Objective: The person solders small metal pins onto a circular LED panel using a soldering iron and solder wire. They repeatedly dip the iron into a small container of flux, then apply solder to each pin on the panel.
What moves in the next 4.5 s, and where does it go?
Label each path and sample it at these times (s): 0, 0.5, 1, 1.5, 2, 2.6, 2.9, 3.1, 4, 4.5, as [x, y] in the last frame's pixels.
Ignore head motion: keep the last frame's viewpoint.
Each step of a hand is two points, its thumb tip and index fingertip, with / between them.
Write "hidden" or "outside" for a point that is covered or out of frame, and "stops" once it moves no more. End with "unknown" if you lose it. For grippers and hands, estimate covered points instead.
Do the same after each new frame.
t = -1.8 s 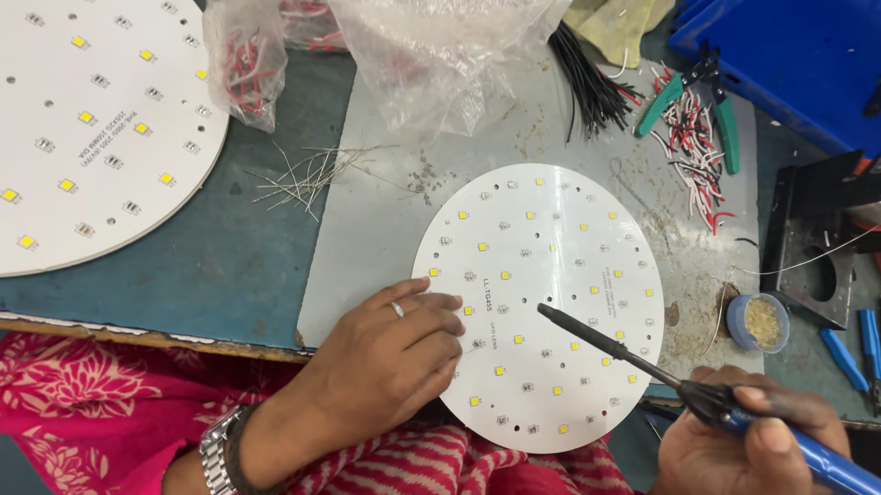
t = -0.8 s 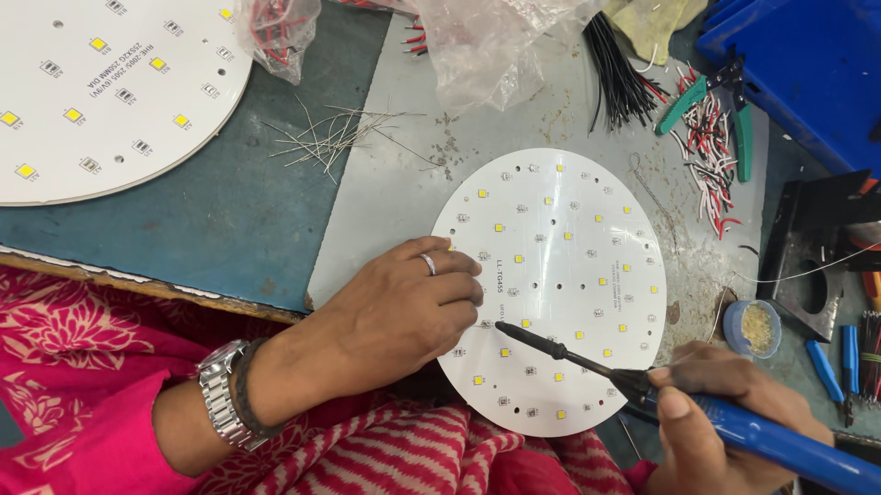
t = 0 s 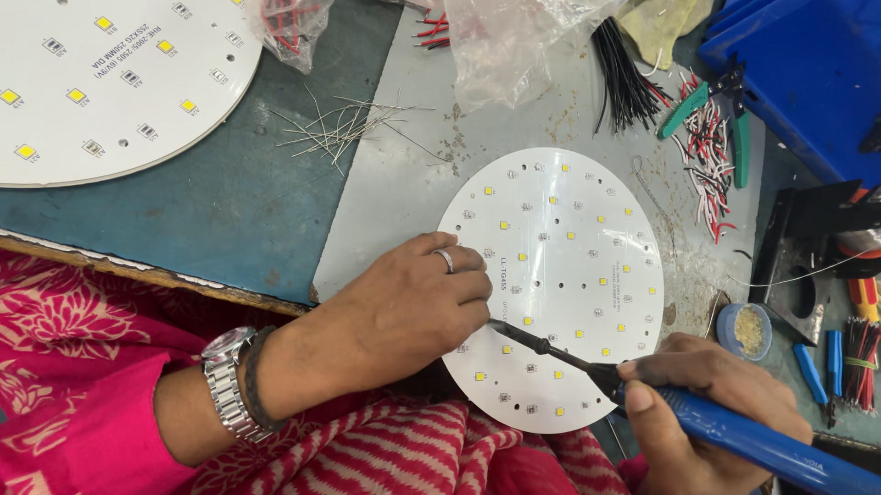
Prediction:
blue soldering iron: [661, 403] [675, 401] [657, 400] [655, 397] [671, 398] [658, 396] [670, 395] [683, 396] [675, 391] [666, 411]
right hand: [631, 382]/[643, 368] [651, 387]/[661, 381] [621, 384]/[639, 365] [619, 378]/[634, 362] [648, 383]/[661, 365] [622, 375]/[635, 360] [638, 380]/[654, 358] [660, 387]/[676, 370] [656, 378]/[667, 367] [662, 395]/[666, 386]

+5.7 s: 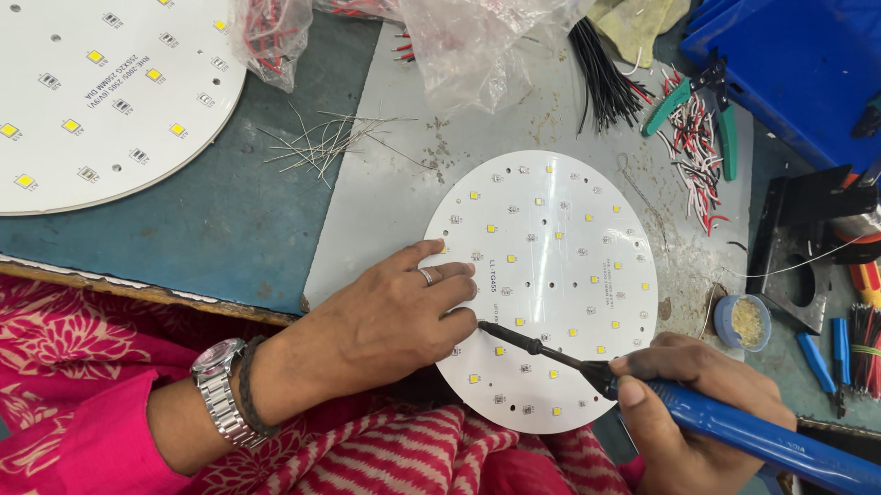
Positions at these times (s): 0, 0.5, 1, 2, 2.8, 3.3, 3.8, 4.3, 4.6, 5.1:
blue soldering iron: [652, 396] [655, 395] [655, 393] [663, 395] [660, 395] [667, 393] [651, 477] [588, 440] [642, 463] [663, 393]
thin metal pin wire: hidden hidden hidden hidden hidden hidden [392, 308] [363, 299] hidden hidden
left hand: [451, 330]/[448, 324] [453, 329]/[447, 325] [450, 328]/[445, 325] [451, 327]/[447, 324] [454, 324]/[450, 321] [448, 330]/[443, 322] [374, 310]/[377, 296] [347, 298]/[347, 290] [376, 313]/[380, 293] [452, 325]/[454, 313]
right hand: [623, 380]/[636, 360] [626, 379]/[638, 359] [629, 384]/[642, 359] [640, 382]/[647, 369] [632, 379]/[648, 362] [638, 378]/[654, 357] [641, 487]/[664, 466] [549, 427]/[583, 425] [676, 482]/[627, 461] [663, 386]/[663, 377]

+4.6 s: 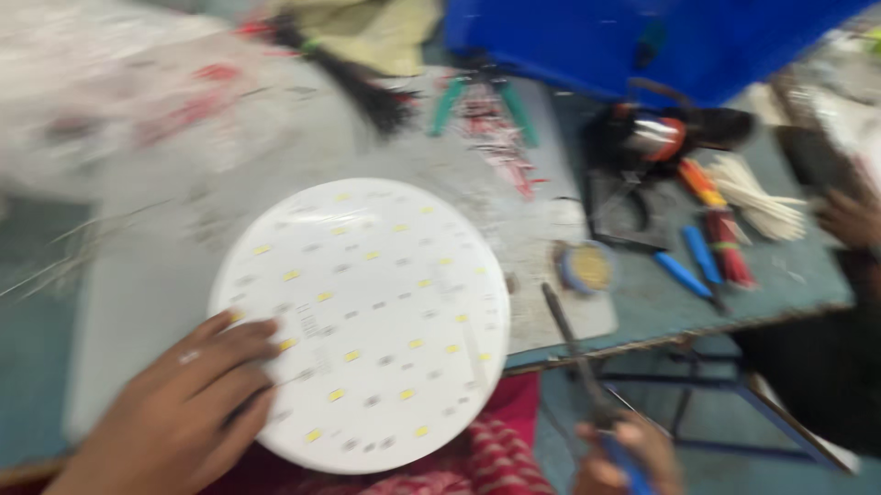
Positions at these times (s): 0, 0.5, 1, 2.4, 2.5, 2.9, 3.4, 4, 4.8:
blue soldering iron: [610, 433] [563, 366] [565, 358] [550, 370] [544, 373] [553, 361] [543, 369] [548, 367] [560, 363]
left hand: [268, 398]/[264, 376] [343, 381]/[341, 368] [353, 379]/[353, 364] [349, 381]/[347, 370] [352, 380]/[350, 369] [353, 379]/[349, 371] stops
right hand: [646, 440]/[596, 438] [557, 360]/[561, 349] [549, 352]/[556, 333] [528, 363]/[537, 352] [518, 367]/[529, 355] [530, 351]/[547, 343] [511, 361]/[529, 337] [526, 358]/[545, 346] [536, 351]/[556, 343]

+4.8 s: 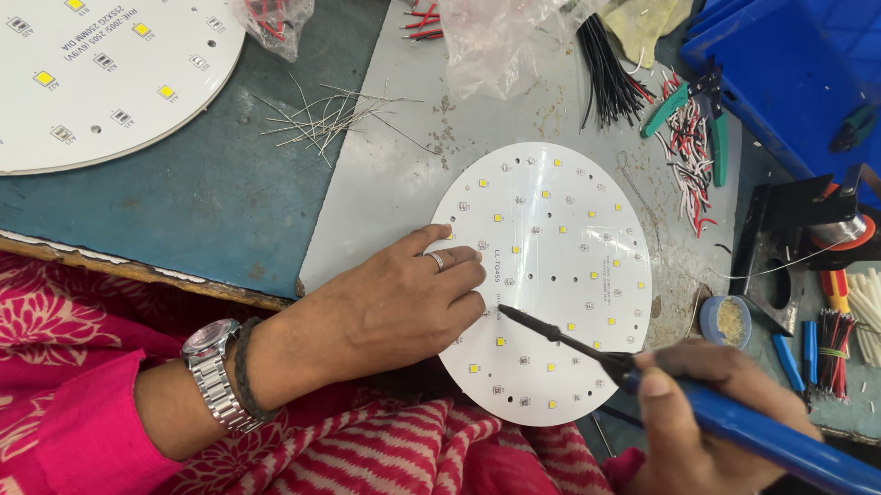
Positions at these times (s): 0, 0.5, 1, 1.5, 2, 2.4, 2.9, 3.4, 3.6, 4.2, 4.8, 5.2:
blue soldering iron: [666, 391] [654, 393] [651, 391] [651, 392] [665, 392] [713, 395] [628, 408] [616, 402] [619, 397] [619, 396] [629, 395] [642, 391]
left hand: [457, 316]/[454, 308] [454, 319]/[449, 310] [457, 317]/[451, 307] [455, 316]/[449, 307] [455, 317]/[452, 306] [440, 332]/[444, 305] [428, 319]/[424, 306] [430, 325]/[431, 308] [430, 321]/[431, 307] [433, 317]/[430, 307] [428, 318]/[437, 299] [431, 330]/[439, 300]
right hand: [650, 371]/[662, 370] [639, 380]/[651, 375] [633, 379]/[643, 368] [631, 378]/[644, 368] [654, 375]/[668, 371] [719, 394]/[719, 394] [606, 392]/[615, 382] [583, 374]/[595, 369] [584, 371]/[596, 366] [585, 371]/[597, 366] [601, 372]/[612, 364] [623, 372]/[631, 368]

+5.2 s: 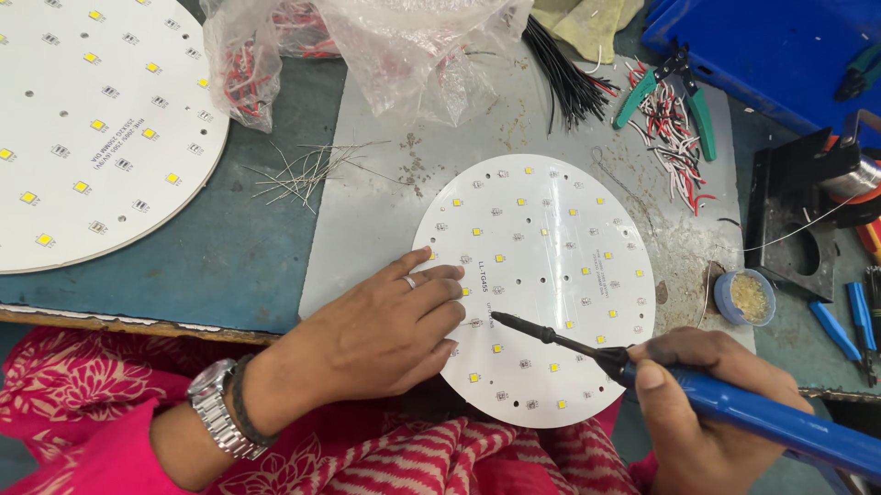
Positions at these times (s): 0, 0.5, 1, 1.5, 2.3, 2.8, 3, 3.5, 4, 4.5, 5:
blue soldering iron: [666, 381] [636, 378] [629, 380] [651, 378] [641, 379] [665, 377] [650, 378] [642, 381] [667, 378] [825, 355] outside
left hand: [448, 347]/[452, 317] [439, 328]/[439, 316] [441, 328]/[444, 314] [437, 325]/[444, 311] [447, 327]/[450, 315] [447, 326]/[451, 314] [441, 332]/[448, 317] [447, 326]/[455, 314] [449, 324]/[454, 313] [432, 326]/[436, 313] [380, 325]/[386, 308]
right hand: [642, 364]/[652, 359] [599, 355]/[607, 352] [581, 354]/[587, 351] [612, 351]/[618, 347] [599, 356]/[602, 352] [621, 353]/[631, 346] [612, 356]/[620, 349] [604, 356]/[613, 352] [635, 354]/[646, 344] [844, 340]/[836, 336] outside

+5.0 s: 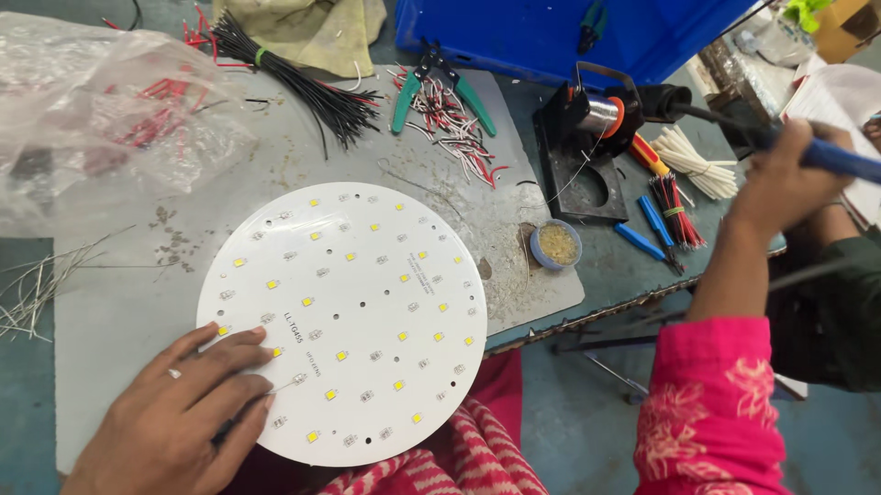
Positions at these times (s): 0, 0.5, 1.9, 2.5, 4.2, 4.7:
blue soldering iron: [798, 148] [726, 117] hidden hidden hidden [711, 123]
blue-handled flush cutters: [652, 237] [647, 236] [321, 377] [375, 368] hidden [660, 256]
left hand: [262, 406]/[261, 386] [271, 402]/[268, 386] [375, 383]/[370, 372] [370, 385]/[365, 376] [290, 445]/[279, 439] [446, 316]/[436, 310]
right hand: [810, 102]/[820, 108] [621, 226]/[659, 203] [560, 333]/[518, 300] [580, 326]/[528, 303] [617, 195]/[628, 205] [705, 108]/[693, 127]

